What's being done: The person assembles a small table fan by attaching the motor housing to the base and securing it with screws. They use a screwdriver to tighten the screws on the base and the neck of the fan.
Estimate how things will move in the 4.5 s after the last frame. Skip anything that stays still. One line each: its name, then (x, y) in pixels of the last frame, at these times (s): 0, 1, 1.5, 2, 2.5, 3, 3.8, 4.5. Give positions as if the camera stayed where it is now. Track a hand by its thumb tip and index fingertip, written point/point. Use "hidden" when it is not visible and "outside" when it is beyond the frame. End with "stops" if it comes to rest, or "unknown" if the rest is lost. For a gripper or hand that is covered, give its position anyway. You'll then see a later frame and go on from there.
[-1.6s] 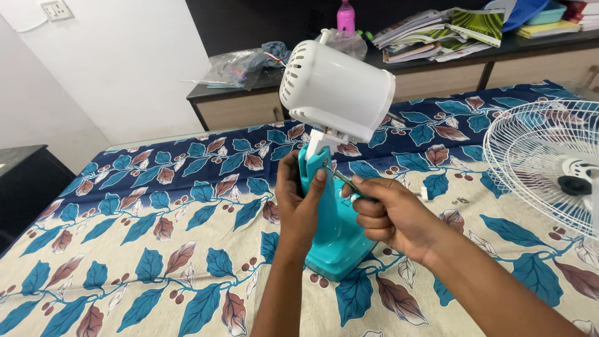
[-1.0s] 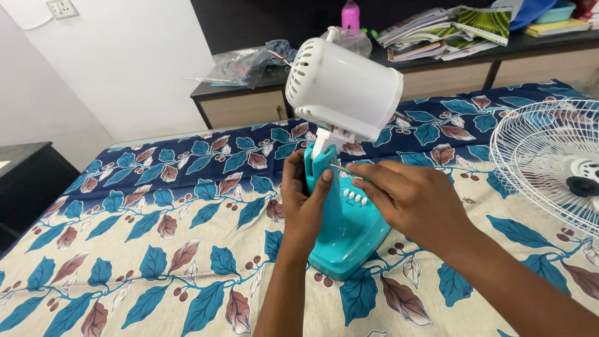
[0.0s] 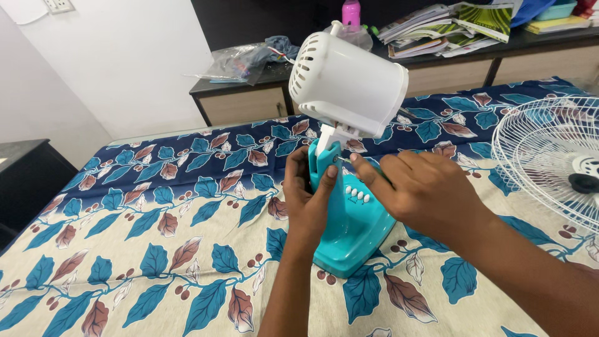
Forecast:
green-handled screwdriver: (365, 167) (362, 165) (359, 166) (371, 162) (355, 170) (360, 165) (384, 206) (369, 169)
left hand: (336, 166)/(318, 148) (336, 166)/(318, 150) (335, 166)/(317, 148) (337, 166)/(321, 149) (338, 168)/(319, 149) (334, 168)/(317, 149) (338, 165)/(317, 150) (322, 159)/(310, 140)
right hand: (378, 174)/(360, 157) (367, 178)/(359, 159) (372, 175)/(355, 159) (370, 167)/(366, 161) (374, 181)/(354, 159) (368, 175)/(365, 157) (382, 213)/(378, 204) (368, 178)/(363, 158)

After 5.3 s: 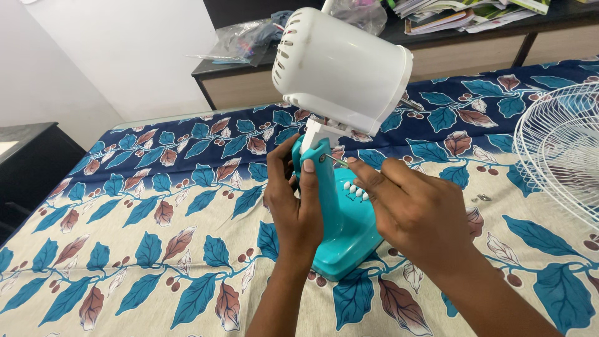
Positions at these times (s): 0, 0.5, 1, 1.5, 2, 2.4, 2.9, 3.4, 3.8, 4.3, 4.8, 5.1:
teal table fan with white motor housing: (315, 151) (314, 149) (317, 147) (324, 150) (321, 154) (305, 157) (334, 167) (350, 170) (338, 184) (328, 189) (329, 193) (333, 174)
green-handled screwdriver: (352, 167) (358, 182) (342, 173) (387, 178) (429, 213) (429, 217) (433, 217) (425, 212) (419, 208) (416, 209) (419, 223) (420, 215)
left hand: (307, 159)/(298, 138) (304, 159)/(296, 138) (309, 158)/(299, 137) (319, 162)/(302, 139) (343, 158)/(303, 146) (339, 164)/(291, 141) (337, 186)/(322, 130) (340, 175)/(330, 118) (331, 170)/(327, 133) (343, 201)/(317, 182) (318, 190)/(316, 168) (366, 193)/(364, 164)
right hand: (365, 187)/(353, 161) (350, 190)/(343, 168) (356, 192)/(343, 164) (382, 184)/(371, 172) (421, 215)/(414, 208) (419, 214)/(414, 207) (423, 215)/(415, 210) (423, 219)/(421, 218) (420, 216)/(414, 214) (414, 218)/(409, 215) (415, 225)/(409, 223) (419, 220)/(411, 216)

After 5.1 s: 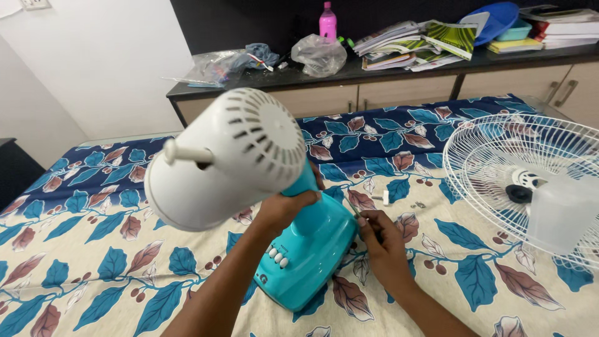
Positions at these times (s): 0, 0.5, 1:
teal table fan with white motor housing: (288, 182) (323, 168) (328, 177)
green-handled screwdriver: (361, 217) (374, 192) (381, 189)
left hand: (315, 197)/(313, 174) (348, 210)/(344, 177) (350, 216)/(355, 185)
right hand: (360, 221)/(355, 219) (367, 196)/(369, 180) (370, 190)/(376, 180)

